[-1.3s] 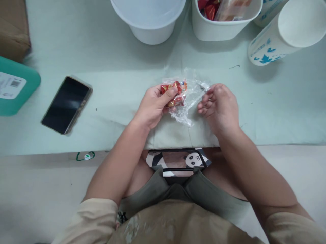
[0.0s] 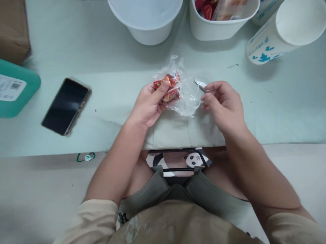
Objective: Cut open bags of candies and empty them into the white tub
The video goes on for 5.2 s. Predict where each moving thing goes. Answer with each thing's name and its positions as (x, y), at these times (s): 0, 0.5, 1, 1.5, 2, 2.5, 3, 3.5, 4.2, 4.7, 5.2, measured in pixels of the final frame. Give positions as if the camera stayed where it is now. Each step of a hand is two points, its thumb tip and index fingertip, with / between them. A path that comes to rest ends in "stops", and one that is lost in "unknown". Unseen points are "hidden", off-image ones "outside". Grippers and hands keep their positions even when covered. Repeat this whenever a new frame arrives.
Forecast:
red and orange wrapped candy: (169, 89) (182, 98) (180, 102) (179, 97) (180, 96) (182, 98) (183, 100) (186, 102) (175, 101) (184, 94) outside
clear plastic wrap: (180, 91) (186, 97) (182, 112) (182, 102) (182, 102) (183, 102) (179, 105) (174, 96) (151, 97) (143, 93) (144, 88)
left hand: (170, 76)/(172, 83) (178, 76)/(184, 92) (176, 76)/(179, 96) (169, 72)/(178, 90) (174, 77)/(177, 98) (179, 79)/(170, 103) (176, 71)/(172, 96) (142, 54)/(161, 88) (125, 45)/(140, 88) (116, 43)/(125, 87) (121, 47)/(124, 83)
right hand: (203, 94)/(205, 92) (191, 102)/(193, 92) (196, 93)/(197, 103) (188, 103)/(196, 93) (176, 109)/(183, 94) (178, 109)/(185, 88) (172, 111)/(179, 91) (177, 103)/(184, 95) (177, 106)/(170, 97) (182, 100)/(178, 91) outside

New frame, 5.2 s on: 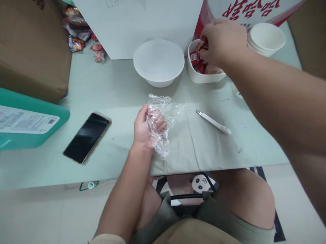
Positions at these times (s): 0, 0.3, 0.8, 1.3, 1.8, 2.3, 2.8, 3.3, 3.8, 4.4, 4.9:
clear plastic wrap: (162, 123) (159, 122) (186, 143) (202, 131) (206, 117) (198, 115) (194, 120) (199, 127) (205, 134) (194, 130) (187, 122)
left hand: (147, 97)/(147, 120) (144, 101)/(144, 119) (186, 114)/(183, 131) (189, 126)/(186, 129) (185, 115)/(182, 122) (171, 108)/(172, 118) (177, 111)/(178, 130) (180, 135)/(181, 146) (200, 138)/(193, 121) (177, 110)/(176, 123) (161, 102)/(166, 112)
right hand: (199, 52)/(200, 44) (196, 52)/(195, 35) (193, 133)/(194, 131) (215, 118)/(221, 122) (209, 131)/(200, 135) (211, 124)/(200, 137) (220, 121)/(215, 138) (226, 111)/(213, 125) (215, 139)/(218, 143) (224, 118)/(212, 123) (208, 124)/(203, 125)

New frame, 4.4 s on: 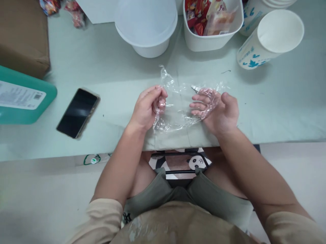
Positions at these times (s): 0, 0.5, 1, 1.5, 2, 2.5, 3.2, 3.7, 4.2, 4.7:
clear plastic wrap: (182, 104) (174, 95) (186, 92) (187, 97) (183, 100) (178, 117) (175, 93) (187, 96) (184, 108) (184, 105)
left hand: (162, 81)/(163, 97) (142, 70)/(153, 86) (156, 75)/(164, 91) (160, 77)/(161, 95) (155, 88)/(155, 100) (162, 86)/(168, 99) (165, 93)/(166, 92) (163, 98)/(166, 94) (169, 100)/(167, 97) (170, 95)/(161, 96)
right hand: (214, 87)/(203, 96) (196, 96)/(194, 100) (211, 86)/(206, 96) (217, 84)/(213, 95) (251, 85)/(251, 83) (196, 108)/(193, 119) (194, 102)/(188, 103) (210, 94)/(209, 94) (201, 102)/(205, 104) (201, 99)/(207, 100)

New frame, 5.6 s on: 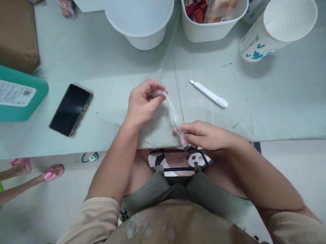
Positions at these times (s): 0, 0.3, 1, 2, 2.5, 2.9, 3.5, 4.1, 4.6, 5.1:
clear plastic wrap: (173, 115) (193, 112) (184, 115) (191, 98) (275, 43) hidden hidden hidden hidden hidden
red and white wrapped candy: (66, 7) (66, 7) (66, 7) (66, 7) (66, 7) (66, 7) outside (85, 49) (171, 88) (169, 85)
clear plastic wrap: (67, 9) (67, 9) (67, 9) (67, 9) (67, 9) (67, 9) (71, 28) (77, 50) (167, 89) (168, 86)
left hand: (166, 96)/(163, 91) (183, 114)/(180, 115) (182, 110)/(185, 116) (195, 91)/(188, 96) (188, 89)/(192, 99) (135, 58)/(144, 74) (94, 86)/(85, 89) (93, 86)/(86, 93) (175, 86)/(175, 82) (168, 82)/(158, 74)
right hand: (184, 139)/(179, 146) (192, 117)/(177, 109) (185, 118)/(187, 125) (189, 103)/(184, 94) (258, 53)/(254, 45) unknown

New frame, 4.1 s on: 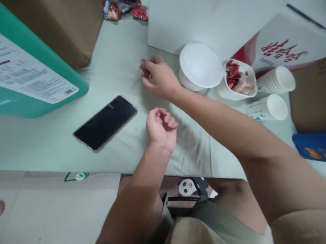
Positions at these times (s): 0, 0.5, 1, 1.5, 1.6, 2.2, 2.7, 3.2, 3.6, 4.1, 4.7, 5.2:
white utility knife: (232, 134) (232, 134) (230, 132) (234, 138) (231, 137) (223, 137) (220, 140) (218, 142) (218, 142) (219, 143) (238, 130) (248, 134)
red and white wrapped candy: (145, 70) (217, 125) (208, 120) (198, 125) (197, 125) (201, 128) (197, 122) (193, 118) (187, 115) (185, 115) (194, 120) (212, 129)
clear plastic wrap: (145, 72) (220, 127) (213, 123) (207, 126) (207, 124) (212, 129) (207, 125) (202, 121) (197, 117) (197, 116) (204, 120) (221, 128)
left hand: (160, 108)/(164, 115) (237, 131)/(230, 125) (220, 122)/(209, 112) (209, 117)/(215, 113) (207, 113)/(215, 114) (210, 114)/(222, 123) (207, 106)/(212, 118) (199, 104)/(207, 113) (188, 101)/(202, 106) (187, 100)/(202, 108) (203, 104)/(205, 111) (234, 137)/(223, 119)
right hand: (143, 80)/(143, 75) (222, 149)/(219, 145) (233, 138)/(230, 135) (235, 142)/(227, 137) (231, 143)/(226, 136) (222, 145)/(214, 132) (219, 147)/(211, 135) (217, 149)/(210, 137) (216, 150)/(209, 139) (216, 150)/(209, 140) (231, 133)/(234, 127) (225, 139)/(226, 142)

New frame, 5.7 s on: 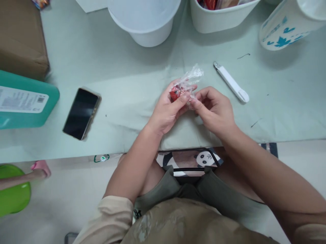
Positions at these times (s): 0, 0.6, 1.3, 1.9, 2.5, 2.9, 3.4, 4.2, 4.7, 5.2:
red and white wrapped candy: (180, 94) (177, 99) (185, 98) (176, 92) (171, 91) (172, 90) (187, 99) (187, 100) (192, 98) (194, 101)
clear plastic wrap: (187, 88) (177, 93) (188, 94) (178, 84) (176, 88) (176, 87) (193, 104) (186, 100) (189, 103) (189, 102)
left hand: (192, 89)/(188, 82) (174, 82)/(177, 75) (193, 88)/(187, 86) (184, 80)/(173, 81) (173, 79)/(164, 79) (165, 74)/(166, 77) (194, 88)/(187, 87) (179, 80)/(189, 88) (178, 82)/(201, 85) (186, 87)/(185, 76)
right hand: (188, 99)/(194, 104) (190, 106)/(196, 111) (201, 89)/(200, 100) (185, 103)/(196, 108) (198, 91)/(201, 93) (201, 88)/(196, 101) (199, 91)/(201, 103) (188, 126)/(180, 128) (187, 107)/(194, 94) (196, 95)/(199, 97)

